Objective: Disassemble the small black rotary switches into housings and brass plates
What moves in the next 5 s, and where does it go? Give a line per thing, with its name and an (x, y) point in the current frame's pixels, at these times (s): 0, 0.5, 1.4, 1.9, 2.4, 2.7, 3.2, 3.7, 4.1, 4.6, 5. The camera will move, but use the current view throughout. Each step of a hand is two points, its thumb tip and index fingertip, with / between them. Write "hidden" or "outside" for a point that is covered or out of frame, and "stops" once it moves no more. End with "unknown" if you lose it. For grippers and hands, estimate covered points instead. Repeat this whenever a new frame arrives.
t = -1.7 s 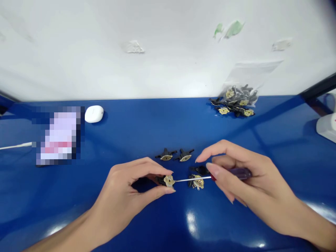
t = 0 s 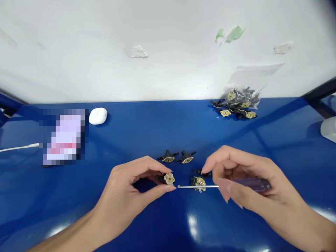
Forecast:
screwdriver with purple and red handle: (225, 186) (220, 199) (229, 195) (252, 184) (211, 182) (199, 182) (206, 190) (207, 184) (277, 154) (261, 169) (248, 181)
black rotary switch housing: (163, 179) (164, 180) (162, 177) (156, 168) (150, 163) (149, 163) (147, 161) (150, 162) (161, 177) (160, 175) (161, 170)
brass switch plate: (170, 178) (169, 178) (166, 175) (161, 166) (154, 160) (155, 160) (152, 158) (155, 160) (166, 177) stops
tiny screw: (179, 187) (168, 198) (174, 186) (176, 183) stops
left hand: (174, 185)/(171, 176) (176, 188)/(168, 178) (174, 186)/(164, 175) (167, 174)/(159, 166) (163, 167)/(154, 159) (163, 167)/(154, 159) (161, 163)/(153, 157) (164, 165)/(156, 158) (172, 183)/(168, 175) (171, 182)/(168, 174) (167, 180)/(170, 158)
right hand: (215, 177)/(206, 178) (213, 210)/(201, 191) (217, 194)/(213, 195) (251, 178)/(241, 200) unknown

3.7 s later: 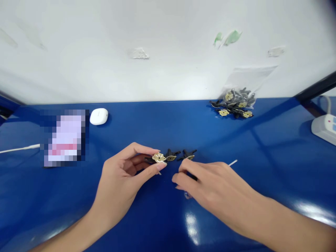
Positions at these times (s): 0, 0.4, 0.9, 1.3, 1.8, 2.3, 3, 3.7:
screwdriver with purple and red handle: (209, 181) (274, 148) (260, 162) (250, 173) (236, 166) (214, 183) (220, 174) (219, 175)
black rotary switch housing: (155, 160) (165, 174) (165, 172) (166, 167) (162, 171) (164, 175) (164, 183) (167, 182)
brass switch plate: (159, 158) (170, 174) (169, 172) (169, 172) (166, 171) (169, 176) (168, 185) (172, 183)
left hand: (168, 163)/(160, 156) (176, 180)/(172, 172) (175, 179)/(172, 171) (172, 176)/(175, 156) (168, 174)/(180, 170) (175, 182)/(175, 173) (175, 192)/(173, 183) (178, 192)/(179, 182)
right hand: (196, 178)/(182, 185) (243, 129)/(219, 135) unknown

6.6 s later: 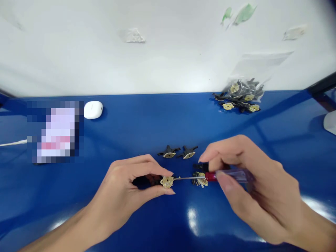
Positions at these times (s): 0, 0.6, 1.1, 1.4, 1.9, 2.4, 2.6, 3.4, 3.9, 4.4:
screwdriver with purple and red handle: (212, 177) (211, 174) (212, 177) (214, 174) (217, 171) (256, 184) (210, 182) (212, 188) (214, 180) (209, 179)
tiny screw: hidden hidden hidden (174, 179) (174, 178) (175, 181) (175, 182) (177, 183) (182, 176) hidden
left hand: (175, 189)/(175, 182) (176, 188)/(176, 182) (176, 189)/(176, 181) (175, 189)/(176, 181) (175, 189)/(176, 182) (177, 194)/(178, 182) (177, 193)/(178, 184) (177, 196)/(179, 185) (174, 188)/(176, 178) (173, 186)/(174, 178)
right hand: (216, 173)/(202, 167) (206, 172)/(197, 159) (209, 173)/(201, 170) (208, 170)/(200, 163) (213, 165)/(206, 157) (229, 177)/(226, 192) (194, 184)/(187, 195) (196, 180)/(186, 192) (200, 180)/(187, 187) (203, 179)/(183, 185)

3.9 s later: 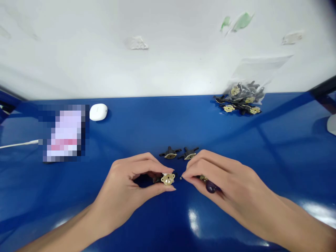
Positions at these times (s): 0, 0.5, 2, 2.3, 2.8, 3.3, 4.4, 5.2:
screwdriver with purple and red handle: (214, 180) (210, 179) (216, 181) (216, 180) (241, 167) (221, 195) (213, 170) (209, 172)
black rotary switch housing: (163, 178) (163, 178) (163, 177) (163, 177) (163, 177) (167, 187) (162, 168) (162, 170)
brass switch plate: (168, 179) (167, 179) (168, 178) (168, 178) (168, 178) (173, 188) (181, 169) (178, 169)
left hand: (175, 187)/(177, 177) (174, 185)/(175, 177) (175, 185)/(177, 175) (175, 185)/(176, 176) (175, 186)/(175, 175) (181, 206)/(179, 168) (169, 174)/(166, 164) (171, 175)/(169, 167)
right hand: (200, 180)/(188, 186) (204, 179)/(184, 185) (198, 174)/(188, 183) (194, 174)/(186, 182) (214, 161)/(196, 160) (184, 189)/(167, 177) (191, 167)/(188, 175) (189, 168)/(187, 173)

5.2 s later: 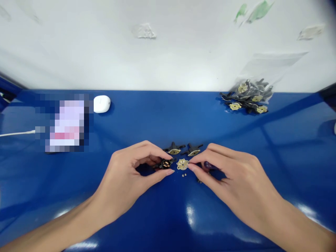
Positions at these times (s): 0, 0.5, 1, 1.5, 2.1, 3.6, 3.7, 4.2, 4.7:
screwdriver with purple and red handle: (214, 169) (214, 176) (209, 173) (209, 173) (222, 162) (216, 185) (216, 183) (223, 161) (212, 170)
black rotary switch housing: (166, 165) (166, 164) (166, 165) (167, 164) (169, 167) (176, 189) (176, 188) (176, 181) (171, 168)
brass switch plate: (182, 165) (183, 166) (182, 168) (182, 172) stops
small brass contact piece: (166, 164) (167, 164) (167, 164) (167, 163) (170, 167) (181, 192) (182, 192) (192, 164) (188, 170)
left hand: (175, 170)/(173, 162) (175, 170)/(173, 161) (174, 170)/(173, 162) (174, 171)/(173, 162) (175, 172)/(177, 163) (188, 208)/(191, 178) (189, 208)/(191, 178) (183, 195)/(186, 173) (177, 176)/(178, 164)
right hand: (193, 164)/(190, 169) (191, 169)/(182, 168) (190, 169)/(181, 170) (192, 169)/(187, 172) (201, 159)/(192, 156) (187, 187)/(183, 193) (187, 187)/(186, 193) (201, 161)/(198, 170) (195, 169)/(190, 177)

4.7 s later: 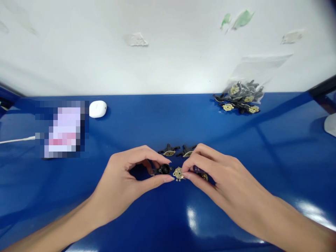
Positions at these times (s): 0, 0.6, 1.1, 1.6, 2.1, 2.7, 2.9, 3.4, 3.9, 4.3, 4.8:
screwdriver with purple and red handle: (205, 170) (202, 170) (203, 170) (206, 173) (207, 171) (207, 169) (208, 169) (210, 171) (225, 164) (229, 175) (221, 169)
black rotary switch housing: (165, 169) (161, 168) (162, 167) (167, 172) (167, 171) (170, 177) (170, 178) (171, 180) (175, 170) (172, 169) (172, 171)
left hand: (171, 178)/(171, 166) (170, 173)/(168, 164) (168, 173)/(166, 165) (168, 169)/(176, 166) (167, 163)/(184, 162) (173, 166)/(186, 170) (174, 170)/(184, 174) (174, 167)/(189, 171) (167, 161)/(183, 172) (170, 168)/(174, 166) (175, 177)/(171, 171)
right hand: (189, 170)/(185, 178) (187, 170)/(185, 178) (188, 169)/(183, 175) (181, 178)/(175, 165) (178, 177)/(173, 165) (175, 177)/(173, 169) (174, 177)/(172, 171) (177, 166)/(167, 164) (187, 164)/(186, 170) (189, 174)/(182, 175) (187, 169)/(184, 169)

